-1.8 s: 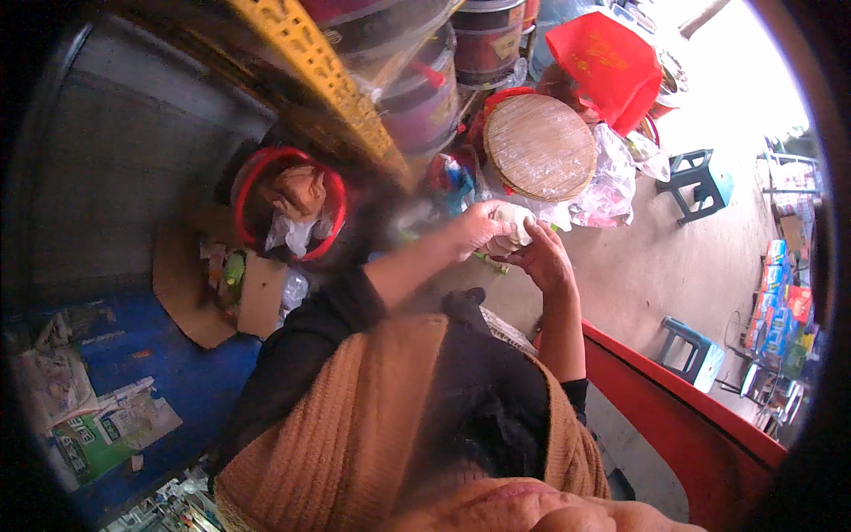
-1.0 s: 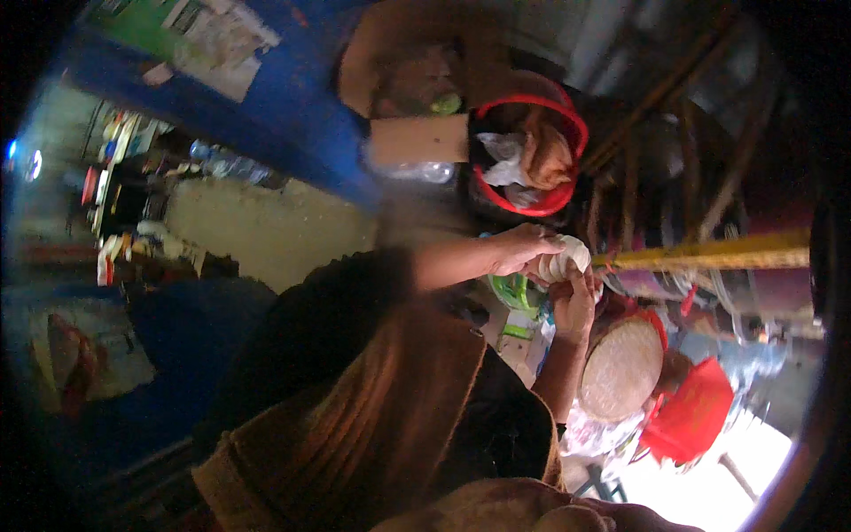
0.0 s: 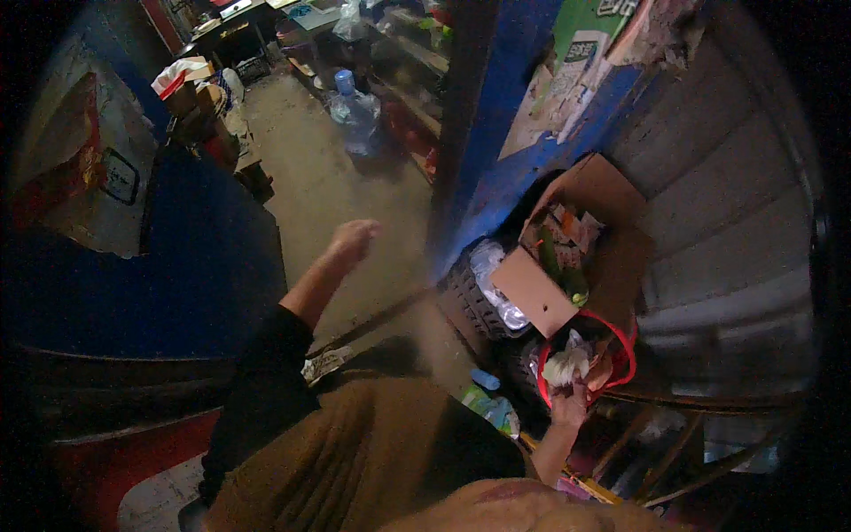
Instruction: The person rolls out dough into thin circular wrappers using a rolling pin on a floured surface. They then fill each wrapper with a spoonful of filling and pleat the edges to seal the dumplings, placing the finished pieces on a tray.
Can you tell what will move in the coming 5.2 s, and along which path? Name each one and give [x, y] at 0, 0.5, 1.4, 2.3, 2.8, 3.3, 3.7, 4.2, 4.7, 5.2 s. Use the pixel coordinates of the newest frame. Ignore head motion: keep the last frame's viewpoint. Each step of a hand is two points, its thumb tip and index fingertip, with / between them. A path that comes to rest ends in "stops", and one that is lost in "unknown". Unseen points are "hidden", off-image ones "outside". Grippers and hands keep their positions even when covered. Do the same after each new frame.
stack of round dumpling wrappers: [566, 368] [588, 347] hidden [490, 382] [478, 445] [446, 511] [416, 524] [381, 516] [353, 529] outside
black smartphone: hidden hidden hidden [343, 92] [376, 186] [501, 357] [543, 422] [558, 460] [535, 462] [539, 482]
left hand: [375, 226]/[380, 231] [346, 114]/[346, 114] outside [328, 95]/[345, 98] [355, 159]/[393, 195] [529, 331]/[520, 371] [583, 401]/[549, 437] [602, 444]/[552, 473] [566, 462]/[535, 472] [568, 481]/[536, 492]
right hand: [577, 374]/[578, 363] [602, 351]/[604, 339] [496, 418]/[518, 404] [491, 392]/[507, 390] [475, 454]/[488, 451] [441, 520]/[452, 517] outside/[421, 530] [372, 523]/[383, 523] outside outside

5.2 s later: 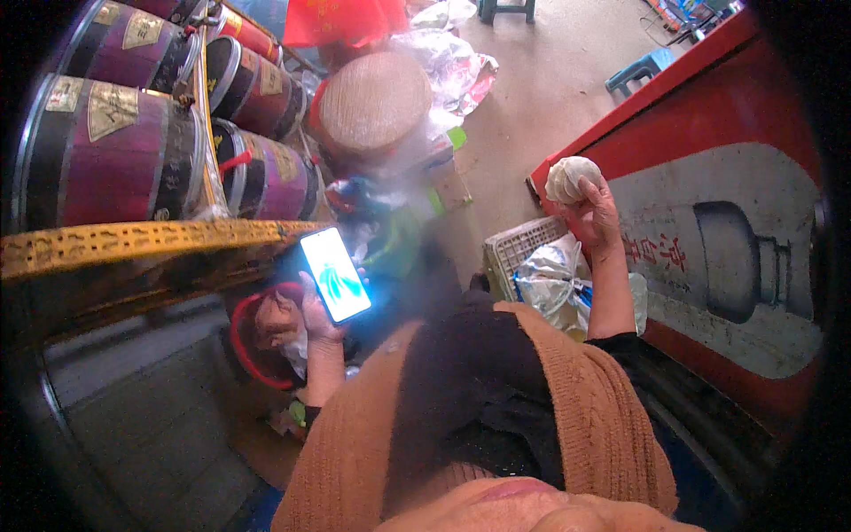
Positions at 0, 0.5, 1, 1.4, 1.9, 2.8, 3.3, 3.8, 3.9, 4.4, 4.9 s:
stack of round dumpling wrappers: [573, 180] [564, 114] [561, 24] [569, 3] [611, 60] outside outside outside outside outside outside
black smartphone: [335, 274] [325, 202] [362, 114] [413, 45] outside outside outside outside outside outside outside
left hand: [298, 273]/[338, 252] [290, 197]/[331, 180] [325, 107]/[366, 97] [378, 34]/[418, 34] outside outside outside outside outside outside outside
right hand: [583, 181]/[578, 164] [576, 112]/[571, 100] [571, 21]/[563, 15] [580, 1]/outside [618, 56]/[616, 58] outside outside outside outside outside outside

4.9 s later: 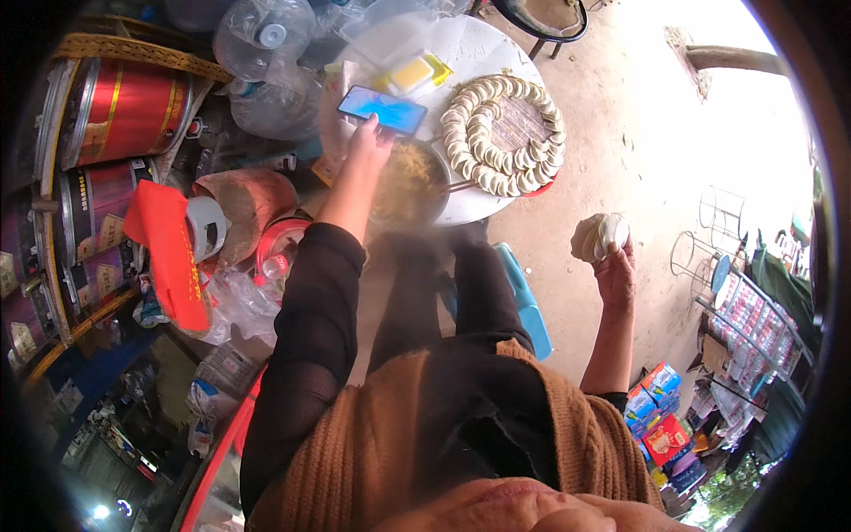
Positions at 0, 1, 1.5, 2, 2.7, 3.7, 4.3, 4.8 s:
stack of round dumpling wrappers: [600, 237] [571, 172] [503, 79] [502, 142] [495, 231] [449, 198] [454, 200] [457, 190]
black smartphone: [382, 109] [397, 93] hidden hidden hidden hidden hidden hidden
left hand: [370, 112]/[372, 108] [365, 90]/[367, 94] [251, 87]/[253, 87] [261, 111]/[259, 106] [462, 234]/[479, 222] [432, 206]/[424, 194] [451, 213]/[445, 202] [454, 213]/[449, 201]
right hand: [612, 244]/[613, 218] [580, 170]/[575, 151] [514, 63]/[508, 54] [541, 55]/[525, 40] [503, 227]/[496, 209] [460, 206]/[459, 191] [459, 199]/[455, 186] [454, 187]/[456, 178]

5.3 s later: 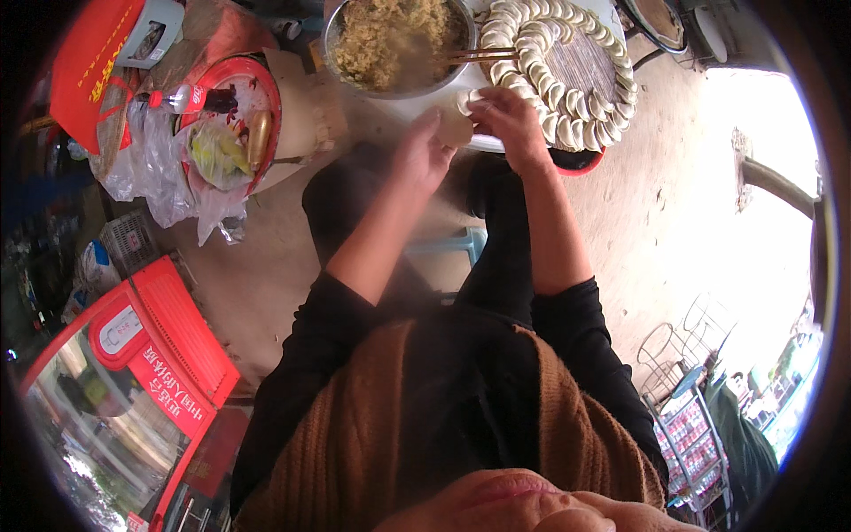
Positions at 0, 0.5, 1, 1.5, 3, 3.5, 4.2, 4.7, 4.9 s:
single dumpling wrapper / dumpling: [453, 128] [421, 146] [405, 145] [366, 135] [373, 86] [376, 85] [372, 87] [372, 103] [433, 110]
pair of wooden chopsticks: [479, 56] [461, 48] [446, 70] [458, 72] [472, 52] [468, 56] [463, 62] [479, 55] [479, 55]
left hand: [433, 108]/[446, 103] [403, 130]/[416, 123] [385, 133]/[395, 124] [346, 127]/[354, 117] [353, 79]/[365, 69] [364, 79]/[368, 66] [364, 85]/[372, 74] [383, 104]/[386, 90] [379, 116]/[397, 97]
right hand: [475, 103]/[477, 93] [442, 40]/[442, 35] [437, 69]/[434, 60] [471, 53]/[461, 57] [522, 34]/[494, 43] [514, 26]/[490, 38] [477, 42]/[471, 53] [473, 92]/[478, 93] [448, 145]/[444, 122]

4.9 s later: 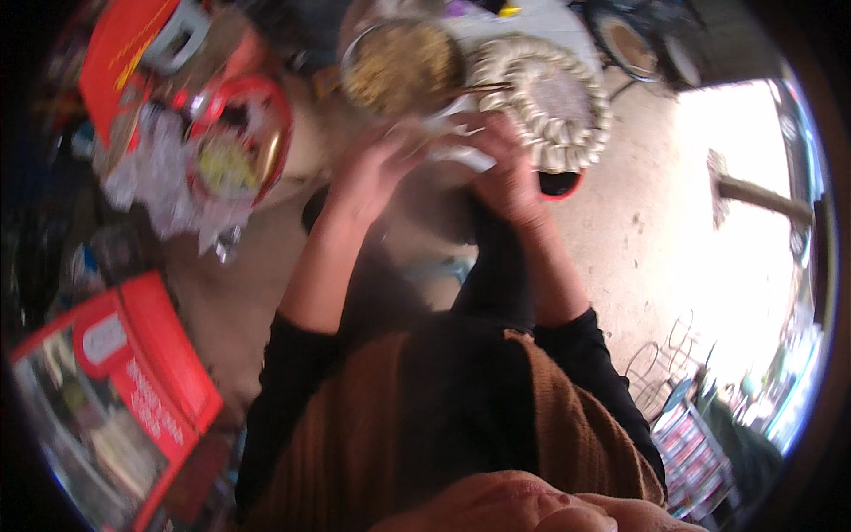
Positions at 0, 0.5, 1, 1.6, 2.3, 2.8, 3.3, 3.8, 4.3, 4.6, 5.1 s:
single dumpling wrapper / dumpling: [439, 129] [444, 163] [450, 213] [434, 227] [420, 231] [387, 231] [393, 237] [396, 242] [395, 247] stops
left hand: [394, 133]/[407, 119] [408, 155]/[433, 140] [410, 197]/[456, 196] [406, 198]/[458, 192] [429, 245]/[420, 215] [393, 243]/[384, 211] [379, 260]/[374, 215] [380, 263]/[376, 219] [386, 268]/[380, 222] [387, 270]/[381, 225] [397, 267]/[389, 227]
right hand: [452, 158]/[449, 138] [454, 222]/[439, 205] [462, 243]/[445, 238] [450, 227]/[444, 219] [438, 229]/[436, 207] [405, 225]/[402, 217] [413, 261]/[403, 203] [420, 250]/[409, 219] [424, 237]/[413, 230] [419, 250]/[408, 232] [415, 249]/[419, 234]

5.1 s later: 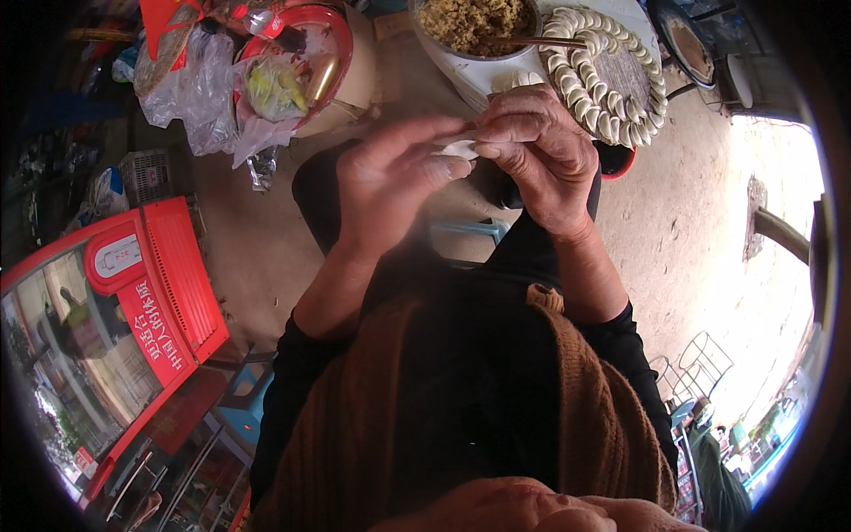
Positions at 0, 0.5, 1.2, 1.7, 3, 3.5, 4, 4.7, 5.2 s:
single dumpling wrapper / dumpling: [459, 148] [462, 146] [456, 148] [458, 148] [471, 126] [475, 126] [471, 132] [473, 136] [480, 139]
left hand: [454, 165]/[454, 122] [459, 163]/[452, 118] [465, 169]/[453, 127] [466, 167]/[458, 132] [436, 118]/[437, 112] [436, 116]/[441, 112] [441, 115]/[444, 113] [448, 131]/[449, 124] [453, 130]/[453, 128]
right hand: [480, 145]/[488, 129] [478, 147]/[477, 121] [476, 152]/[476, 131] [472, 146]/[477, 137] [475, 146]/[470, 119] [476, 142]/[471, 114] [472, 149]/[474, 122] [464, 151]/[460, 128] [462, 152]/[460, 131]

